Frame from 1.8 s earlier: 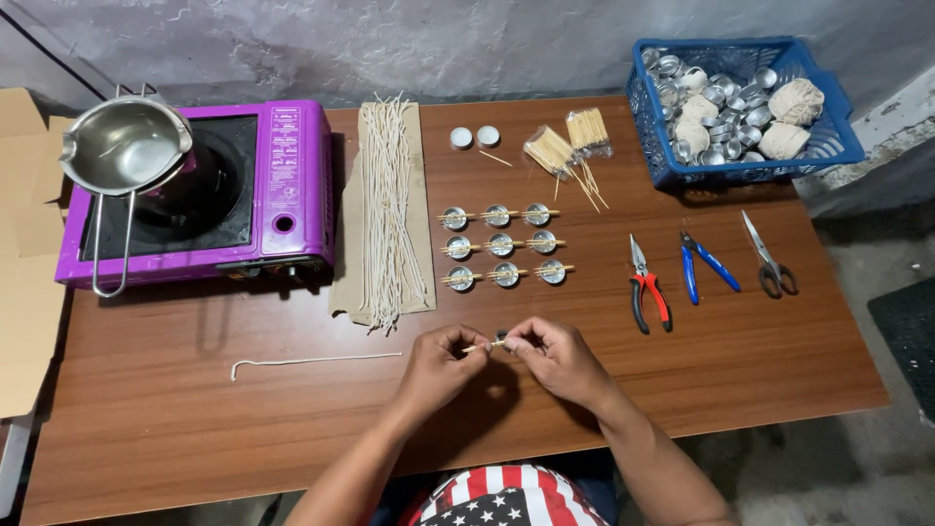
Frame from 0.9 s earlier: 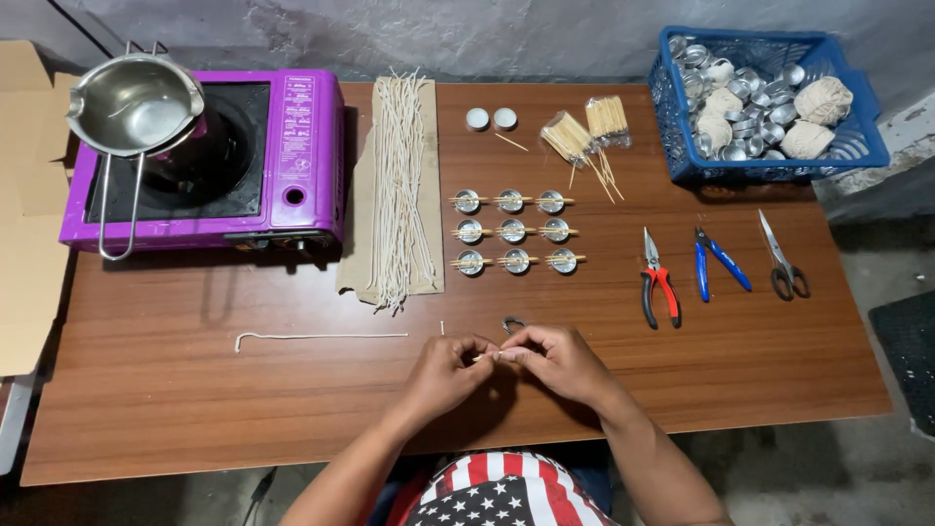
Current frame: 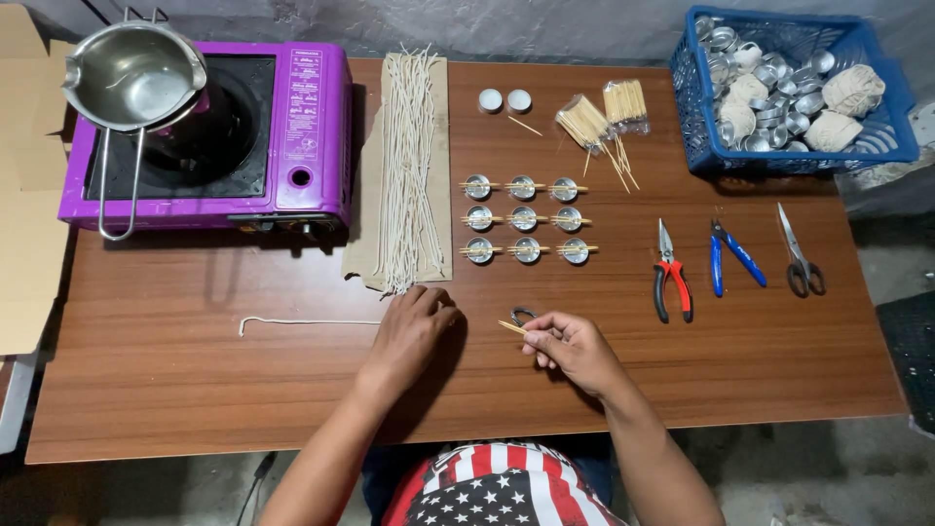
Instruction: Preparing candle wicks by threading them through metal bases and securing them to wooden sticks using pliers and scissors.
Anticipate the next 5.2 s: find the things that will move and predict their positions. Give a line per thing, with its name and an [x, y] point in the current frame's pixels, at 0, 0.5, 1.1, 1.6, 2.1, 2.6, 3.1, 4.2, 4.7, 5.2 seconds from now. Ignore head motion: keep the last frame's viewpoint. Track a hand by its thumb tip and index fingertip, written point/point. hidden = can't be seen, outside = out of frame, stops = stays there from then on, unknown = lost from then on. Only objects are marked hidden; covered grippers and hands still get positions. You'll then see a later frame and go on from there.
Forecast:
pair of wooden toothpicks: [520, 330] [517, 332] [517, 294] [516, 300] [512, 308] [510, 310] [510, 315] [505, 329] stops
short white wick piece: hidden hidden hidden [485, 292] [488, 304] [488, 309] [491, 315] [493, 328] stops
left hand: [450, 322]/[454, 317] [447, 318]/[449, 315] [471, 291]/[477, 281] [481, 297]/[473, 285] [485, 305]/[476, 293] [488, 308]/[473, 297] [490, 314]/[471, 301] [493, 330]/[486, 308] [492, 333]/[491, 309] [491, 329]/[481, 308]
right hand: [528, 337]/[523, 329] [524, 340]/[519, 332] [524, 297]/[520, 292] [524, 303]/[523, 303] [522, 310]/[521, 311] [520, 312]/[521, 313] [520, 316]/[522, 316] [514, 326]/[516, 326] stops

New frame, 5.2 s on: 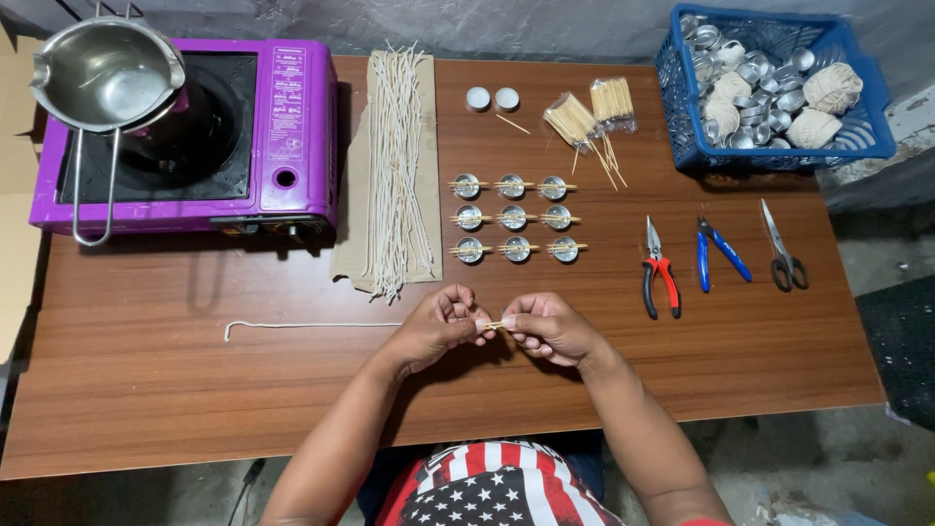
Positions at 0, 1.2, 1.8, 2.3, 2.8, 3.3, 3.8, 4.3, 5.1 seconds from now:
left hand: [485, 326]/[474, 305] [484, 326]/[461, 305] [484, 325]/[461, 305] [485, 324]/[461, 305] [482, 319]/[464, 301] [476, 310]/[475, 325] [472, 301]/[473, 319] [477, 323]/[477, 315] [482, 331]/[485, 322]

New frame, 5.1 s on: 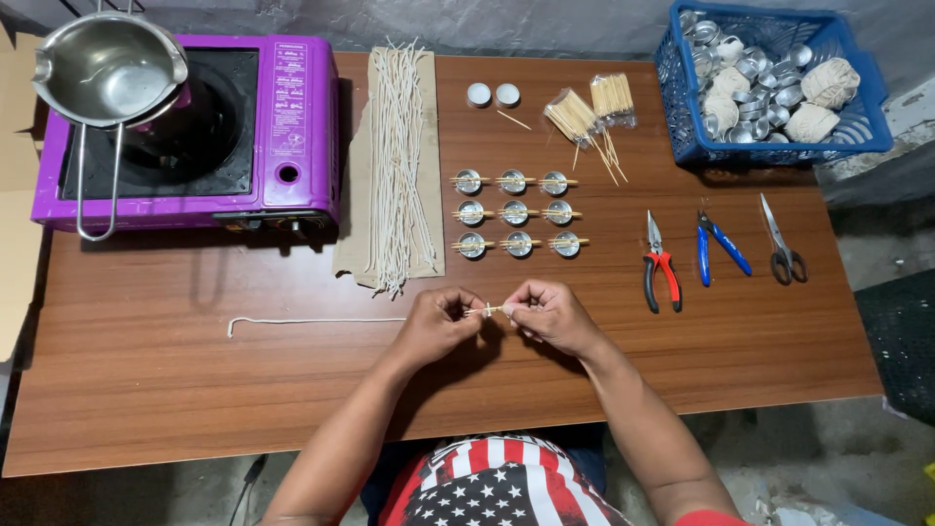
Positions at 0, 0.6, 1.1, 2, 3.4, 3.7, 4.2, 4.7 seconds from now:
pair of wooden toothpicks: [488, 310] [492, 297] [494, 297] [495, 293] [490, 281] stops
short white wick piece: [486, 310] [486, 297] [488, 297] [491, 294] [485, 282] stops
aluminium tealight cup: hidden hidden hidden hidden hidden [739, 78] [689, 129] [622, 210]
left hand: [484, 325]/[487, 316] [472, 304]/[476, 300] [472, 305]/[475, 304] [473, 296]/[473, 300] [468, 285]/[465, 295] [466, 284]/[463, 293] [467, 286]/[464, 295] [470, 289]/[470, 293]
right hand: [509, 317]/[505, 309] [516, 296]/[509, 295] [514, 297]/[513, 296] [518, 292]/[515, 289] [743, 91]/[731, 94] [724, 87]/[728, 84] [675, 147]/[709, 106] [613, 228]/[635, 185]

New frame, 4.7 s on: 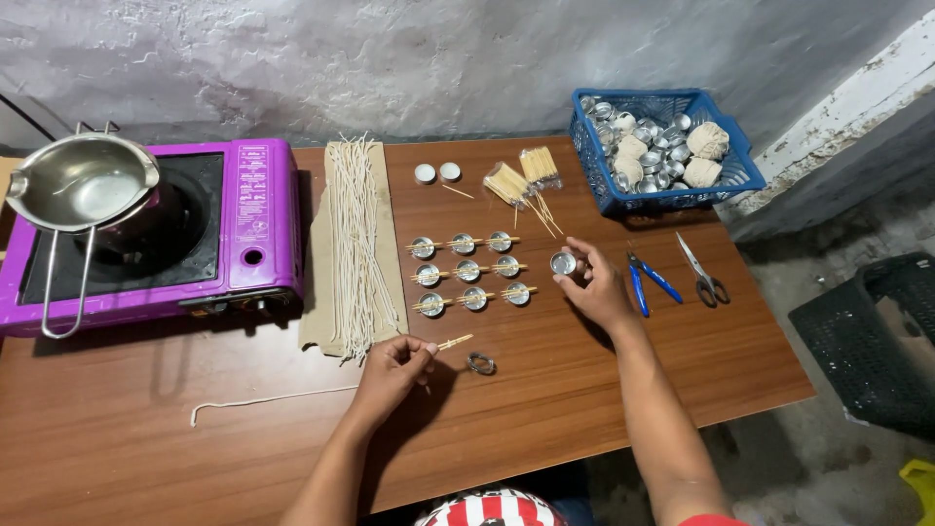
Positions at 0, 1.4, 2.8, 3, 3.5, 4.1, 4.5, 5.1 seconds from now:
pair of wooden toothpicks: [454, 342] [453, 342] [546, 237] stops
short white wick piece: [450, 343] [449, 344] [541, 240] stops
aluminium tealight cup: [562, 263] [538, 241] stops
left hand: [434, 350]/[435, 353] [433, 352]/[435, 355] [437, 353]/[441, 354] [438, 353]/[442, 354] [442, 358]/[444, 357] [440, 357]/[444, 356] [417, 340]/[418, 336] [369, 371]/[365, 367]
right hand: [556, 279]/[568, 240] [543, 255]/[548, 219] [565, 235]/[561, 235] [561, 236]/[558, 234] [560, 235]/[556, 236] [562, 237]/[557, 236] [569, 242]/[573, 237] [495, 357]/[490, 344]

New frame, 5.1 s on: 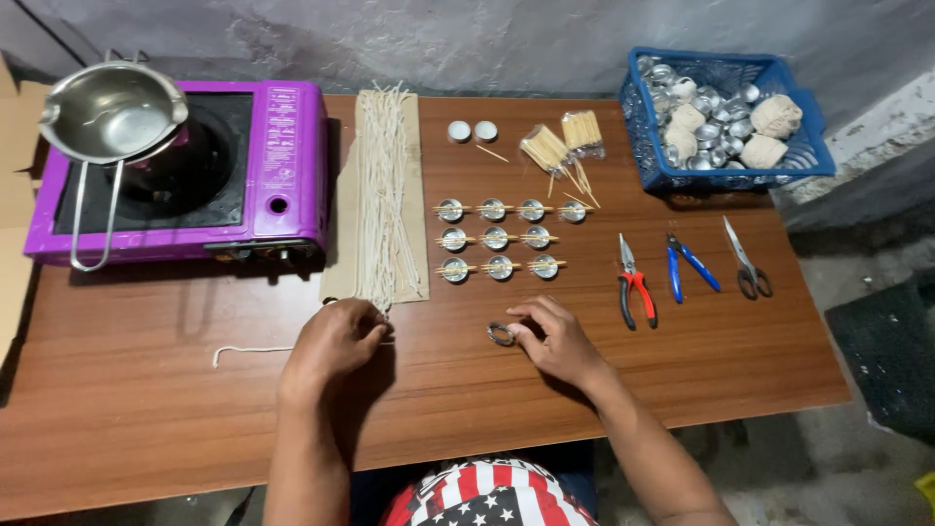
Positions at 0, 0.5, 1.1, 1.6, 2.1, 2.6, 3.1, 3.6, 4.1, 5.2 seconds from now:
black-handled scissors: [745, 262] [738, 254] [740, 255] [749, 256] [613, 296] [484, 390] [462, 399] [457, 390] [453, 378] [454, 379]
long white wick string with hooked end: [289, 349] [290, 346] [312, 348] [331, 348] [349, 352] [340, 368] [353, 383] [355, 388] [353, 378] [353, 377]
left hand: [384, 329]/[380, 324] [357, 342]/[361, 348] [382, 344]/[378, 339] [407, 349]/[400, 337] [422, 341]/[417, 338] [418, 345]/[413, 343] [433, 359]/[424, 363] [435, 363]/[426, 369] [435, 355]/[428, 354] [433, 350]/[426, 353]
right hand: [513, 326]/[508, 313] [737, 270]/[737, 257] [739, 271]/[751, 254] [737, 275]/[752, 264] [602, 340]/[602, 307] [497, 421]/[486, 405] [463, 423]/[460, 407] [461, 420]/[455, 402] [456, 404]/[451, 387] [454, 405]/[456, 395]

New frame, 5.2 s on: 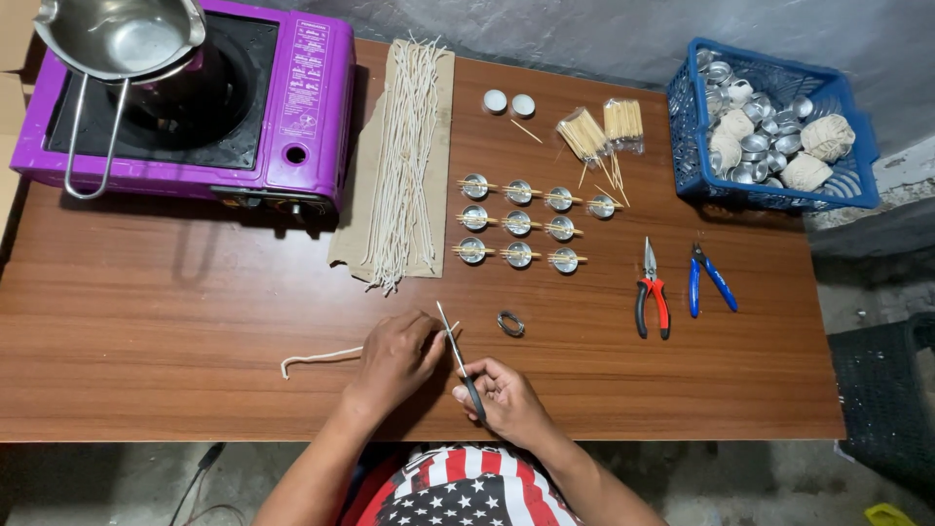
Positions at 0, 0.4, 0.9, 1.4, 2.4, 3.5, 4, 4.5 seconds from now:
black-handled scissors: [462, 365] [466, 359] [478, 361] [634, 284] [761, 282] [769, 284] stops
long white wick string with hooked end: [359, 349] [341, 343] [334, 329] [329, 321] stops
left hand: [443, 332]/[435, 333] [430, 322]/[420, 323] [415, 320]/[413, 317] [408, 326]/[413, 322] [418, 321]/[414, 316] stops
right hand: [457, 390]/[459, 379] [473, 380]/[462, 346] [485, 383]/[472, 339] [622, 321]/[631, 282] [767, 301]/[763, 290] [631, 199]/[624, 190] [625, 185]/[602, 150] [598, 175]/[591, 156]

